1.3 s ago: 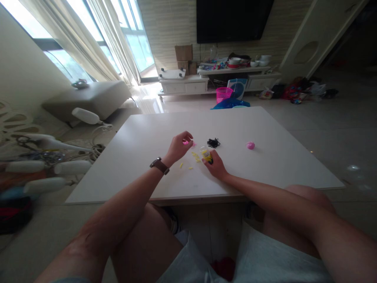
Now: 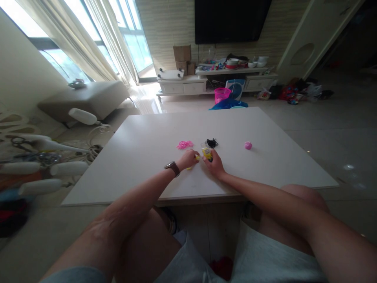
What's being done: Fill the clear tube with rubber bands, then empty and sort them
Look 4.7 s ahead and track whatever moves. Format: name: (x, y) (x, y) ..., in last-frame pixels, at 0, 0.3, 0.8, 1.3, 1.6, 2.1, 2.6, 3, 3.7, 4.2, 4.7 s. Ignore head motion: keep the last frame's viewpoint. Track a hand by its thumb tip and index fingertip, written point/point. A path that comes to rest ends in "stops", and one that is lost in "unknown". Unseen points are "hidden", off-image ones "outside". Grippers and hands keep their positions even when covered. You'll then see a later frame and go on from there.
clear plastic tube: (207, 154) (207, 154) (207, 153) (201, 158) stops
yellow rubber band: (190, 168) (190, 168) (190, 168) (190, 168) (190, 168) (190, 168) (190, 168) (190, 168) (189, 168) (191, 150) (195, 152)
left hand: (197, 161)/(199, 156) (196, 159)/(198, 157) (193, 153)/(194, 155) (191, 150)/(191, 152) (192, 153)/(192, 153) (192, 153)/(192, 154) (192, 145)/(192, 146) (179, 169)/(177, 168) (185, 170)/(187, 172) (189, 149)/(189, 150) (195, 152)/(194, 155)
right hand: (204, 156)/(206, 154) (203, 156)/(206, 154) (203, 157)/(206, 155) (199, 162)/(199, 157) (198, 163)/(198, 158) (199, 163)/(200, 159) stops

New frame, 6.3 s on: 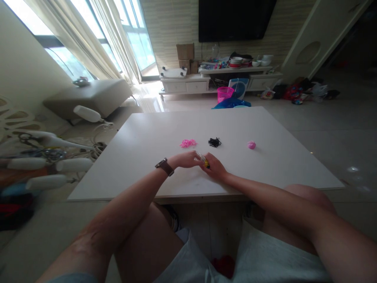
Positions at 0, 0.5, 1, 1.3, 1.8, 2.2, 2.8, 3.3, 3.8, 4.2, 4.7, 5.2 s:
small bunch of pink rubber bands: hidden hidden (184, 143) (185, 143) (184, 145) (187, 148) (196, 155) (196, 156) (196, 156) (196, 156) hidden hidden

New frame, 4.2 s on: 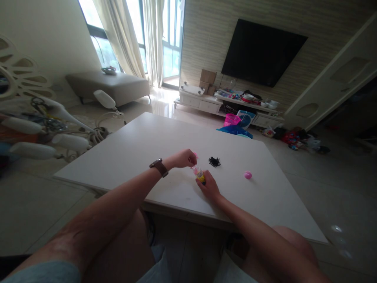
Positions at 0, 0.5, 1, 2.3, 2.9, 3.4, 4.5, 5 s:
small bunch of pink rubber bands: hidden hidden (186, 154) (193, 156) (199, 169) stops
left hand: (192, 166)/(195, 167) (191, 163)/(196, 161) (184, 158)/(187, 152) (190, 156)/(191, 158) (200, 168)/(199, 171) (200, 166)/(197, 173) (199, 166)/(201, 171) (198, 166)/(199, 169)

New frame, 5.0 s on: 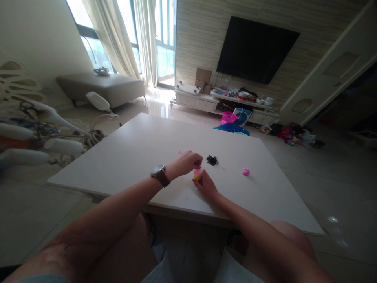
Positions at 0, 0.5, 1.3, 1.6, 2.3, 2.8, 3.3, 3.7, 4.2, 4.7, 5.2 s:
pink rubber band: (224, 169) (224, 169) (224, 169) (224, 169) (220, 169) (218, 169) (210, 156) (207, 161) (210, 163) hidden hidden
left hand: (195, 165)/(197, 169) (197, 164)/(201, 168) (197, 180)/(197, 180) (199, 175)/(199, 176) (198, 169)/(199, 168) (186, 166)/(193, 156) (183, 163)/(183, 150) (185, 159)/(186, 155) (183, 159)/(186, 158) (190, 153)/(188, 151) (201, 161)/(204, 163)
right hand: (194, 179)/(198, 177) (194, 179)/(198, 177) (195, 180)/(198, 178) (195, 179)/(198, 177) (215, 173)/(214, 167) (220, 171)/(216, 170) (208, 157)/(207, 157) (200, 161)/(200, 161) (203, 161)/(202, 161) (207, 157)/(206, 159) (212, 159)/(210, 161)

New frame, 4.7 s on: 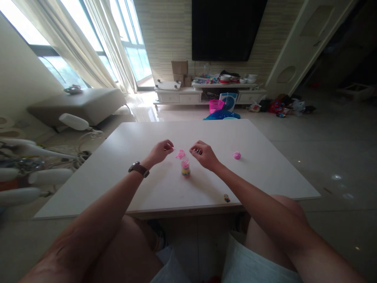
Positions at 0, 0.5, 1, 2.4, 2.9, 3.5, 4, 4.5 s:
clear plastic tube: (186, 168) (186, 168) (186, 168) (190, 169) (183, 158) (156, 144) (164, 144) (165, 144)
left hand: (175, 151)/(173, 150) (184, 156)/(189, 158) (187, 158)/(193, 158) (193, 173)/(191, 172) (187, 163)/(185, 162) (160, 143)/(160, 143) (166, 145)/(165, 144) (166, 145)/(166, 144)
right hand: (191, 151)/(190, 153) (196, 151)/(196, 154) (197, 153)/(196, 155) (190, 174)/(192, 172) (195, 163)/(190, 158) (198, 170)/(191, 168) (194, 167)/(190, 160) (180, 155)/(178, 153)

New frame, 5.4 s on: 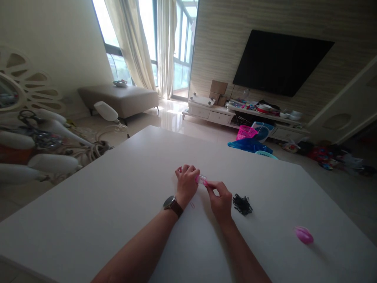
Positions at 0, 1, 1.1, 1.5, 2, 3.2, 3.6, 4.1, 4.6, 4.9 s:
clear plastic tube: (198, 179) (203, 180) (203, 180) (203, 179) (204, 180) (204, 181) (194, 168) (197, 170) (206, 178) (206, 178)
left hand: (194, 176)/(199, 178) (204, 179)/(204, 177) (204, 179)/(203, 177) (203, 180)/(204, 178) (205, 181)/(205, 179) (205, 180)/(205, 179) (197, 171)/(194, 170) (196, 174)/(199, 166) (203, 180)/(210, 173) (204, 181)/(211, 174)
right hand: (208, 185)/(206, 184) (213, 187)/(208, 179) (213, 188)/(208, 181) (215, 187)/(211, 183) (212, 186)/(210, 184) (210, 187)/(207, 181) (197, 194)/(199, 197) (208, 186)/(207, 189) (219, 182)/(216, 184) (218, 183)/(215, 181)

